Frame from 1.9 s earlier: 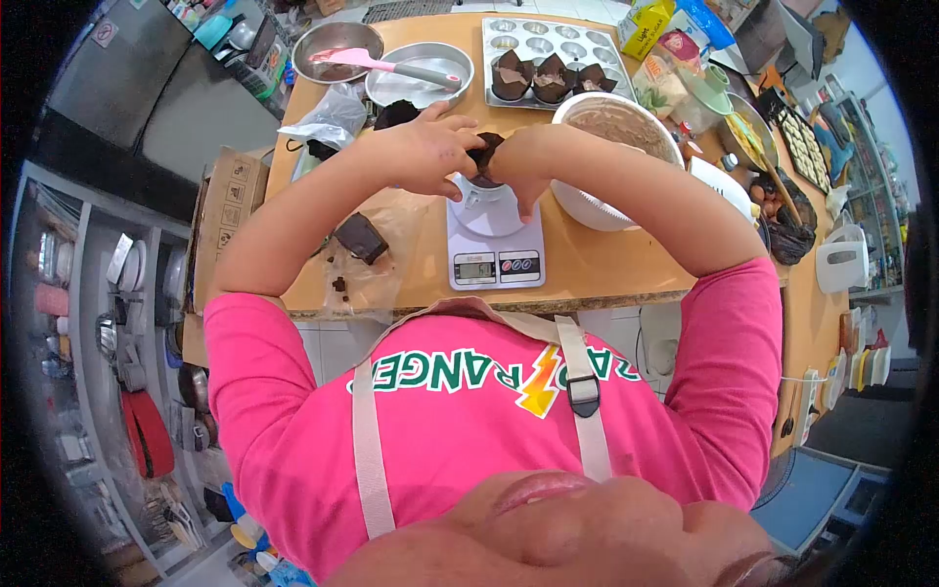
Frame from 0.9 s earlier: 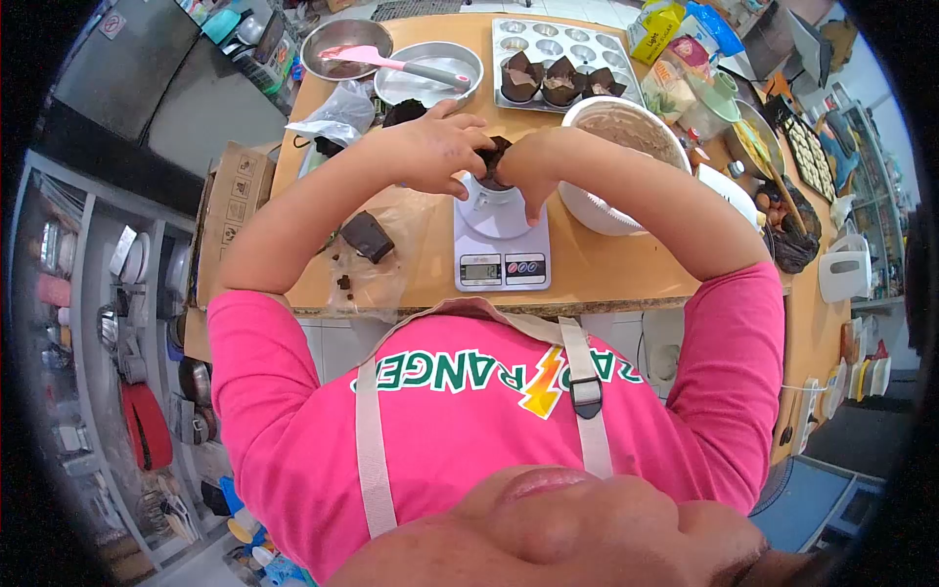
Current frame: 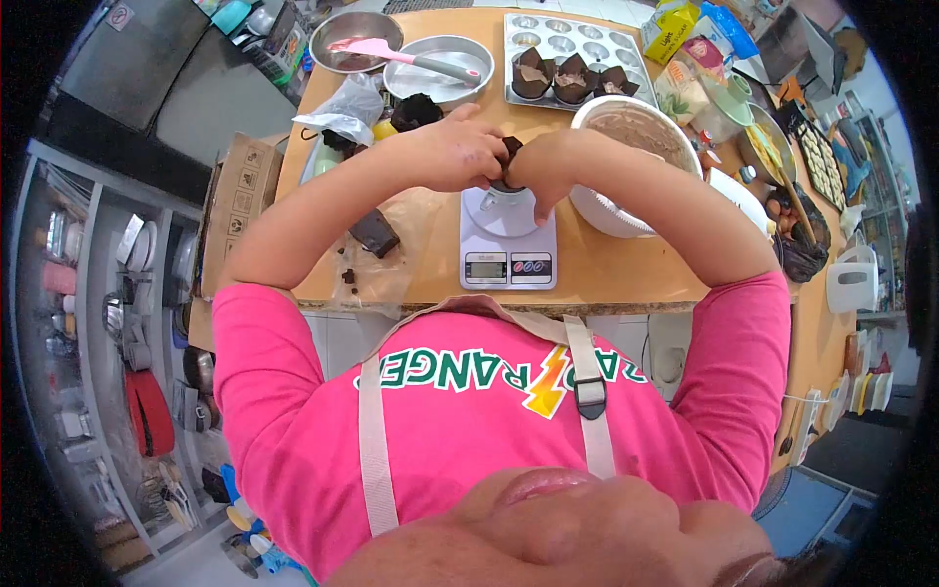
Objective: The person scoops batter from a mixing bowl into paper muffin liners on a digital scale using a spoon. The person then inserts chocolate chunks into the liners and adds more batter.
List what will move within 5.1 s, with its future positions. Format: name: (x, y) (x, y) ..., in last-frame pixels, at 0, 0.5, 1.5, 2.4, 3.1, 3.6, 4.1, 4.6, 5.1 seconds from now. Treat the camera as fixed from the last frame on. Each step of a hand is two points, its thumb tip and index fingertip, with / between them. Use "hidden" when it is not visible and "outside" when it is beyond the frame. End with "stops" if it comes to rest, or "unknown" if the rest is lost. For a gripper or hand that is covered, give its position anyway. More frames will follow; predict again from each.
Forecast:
metal spoon: hidden hidden hidden hidden (655, 193) (648, 212) (638, 212) (664, 200) (708, 160)
left hand: (477, 182)/(488, 179) (472, 191)/(488, 180) (505, 167)/(522, 132) (514, 135)/(514, 126) (594, 235)/(593, 212) (598, 196)/(597, 196) (603, 203)/(602, 202) (588, 223)/(588, 214) (511, 257)/(517, 235)
right hand: (545, 224)/(524, 190) (549, 228)/(520, 189) (631, 210)/(642, 182) (637, 213)/(648, 192) (659, 197)/(657, 191) (662, 207)/(660, 206) (686, 217)/(671, 213) (718, 227)/(704, 215) (776, 203)/(760, 186)

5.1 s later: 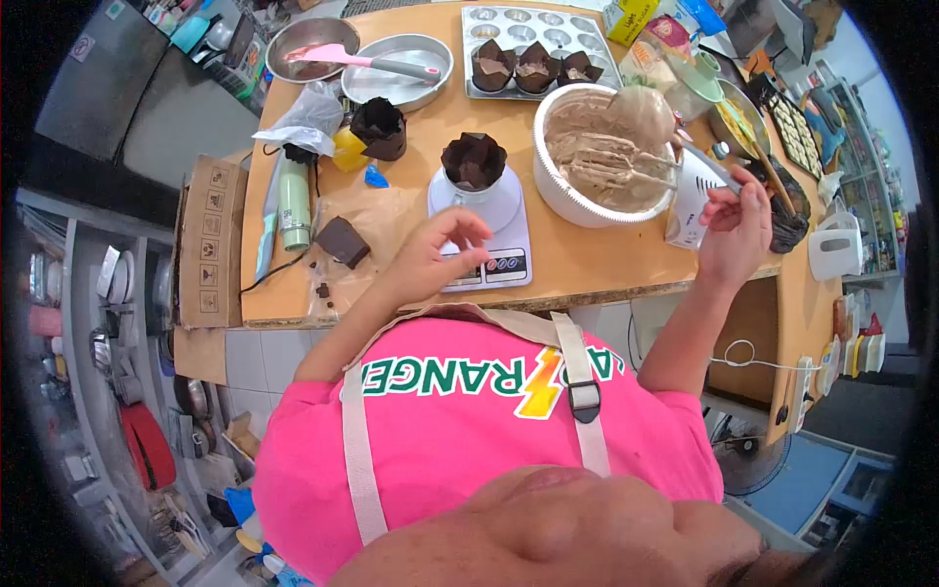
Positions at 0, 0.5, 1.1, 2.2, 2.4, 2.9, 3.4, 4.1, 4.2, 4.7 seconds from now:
metal spoon: (679, 142) (694, 115) (670, 138) (666, 142) (672, 130) (688, 94) (658, 139) (663, 160) stops
left hand: (482, 258)/(486, 235) (461, 159)/(468, 140) (466, 169)/(473, 122) (454, 135)/(456, 128) (461, 139)/(471, 121) (439, 135)/(437, 108) (454, 186)/(455, 174) (473, 169)/(473, 164) (477, 167)/(476, 162) (464, 161)/(485, 165)
right hand: (753, 182)/(735, 165) (778, 156)/(757, 131) (745, 163)/(727, 147) (737, 162)/(719, 147) unknown

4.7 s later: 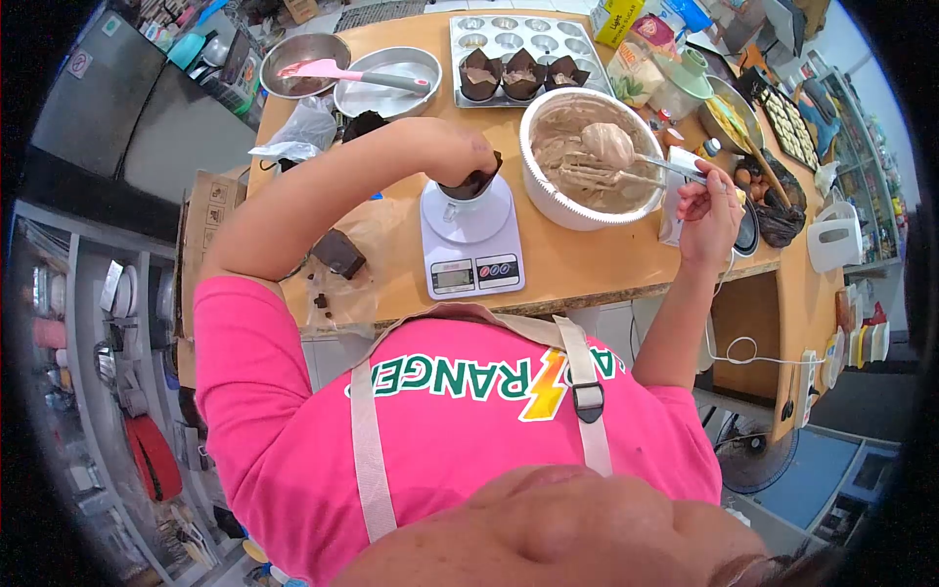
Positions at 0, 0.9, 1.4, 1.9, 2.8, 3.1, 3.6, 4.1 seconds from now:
left hand: (451, 170)/(473, 173) (458, 171)/(473, 172) (457, 182)/(466, 182) (455, 185)/(463, 181) (458, 175)/(471, 174) (455, 185)/(460, 184) (450, 180)/(456, 185) (454, 171)/(474, 167)

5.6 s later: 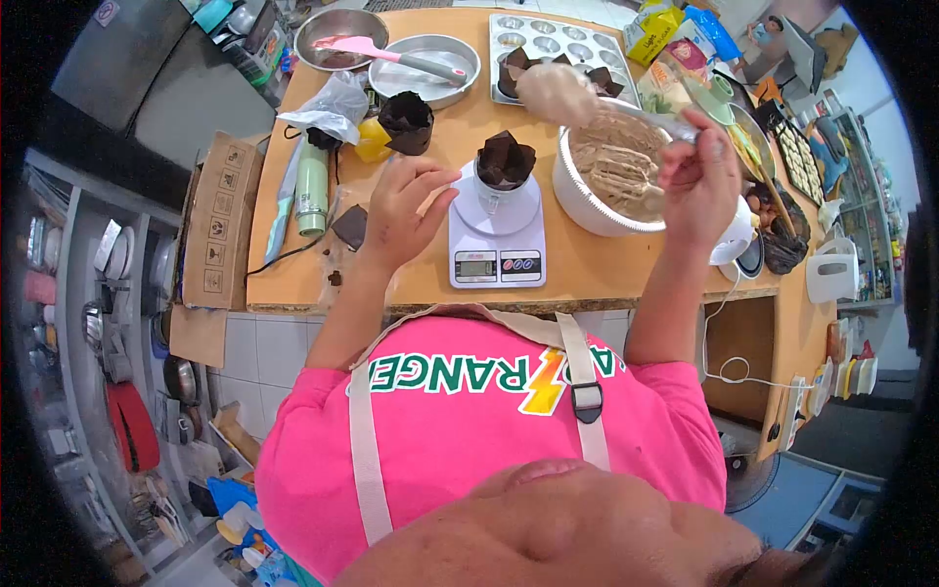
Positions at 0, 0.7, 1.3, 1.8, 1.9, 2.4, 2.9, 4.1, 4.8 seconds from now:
metal spoon: (612, 109) (580, 124) (567, 124) (564, 128) (564, 129) (560, 130) (559, 132) stops
left hand: (453, 187)/(454, 172) (440, 240)/(436, 236) (436, 241)/(432, 237) stops
right hand: (717, 130)/(689, 109) (674, 157)/(648, 137) (662, 153)/(638, 136) (656, 155)/(631, 139) (654, 156)/(631, 142) (650, 155)/(626, 143) (649, 157)/(624, 144) stops

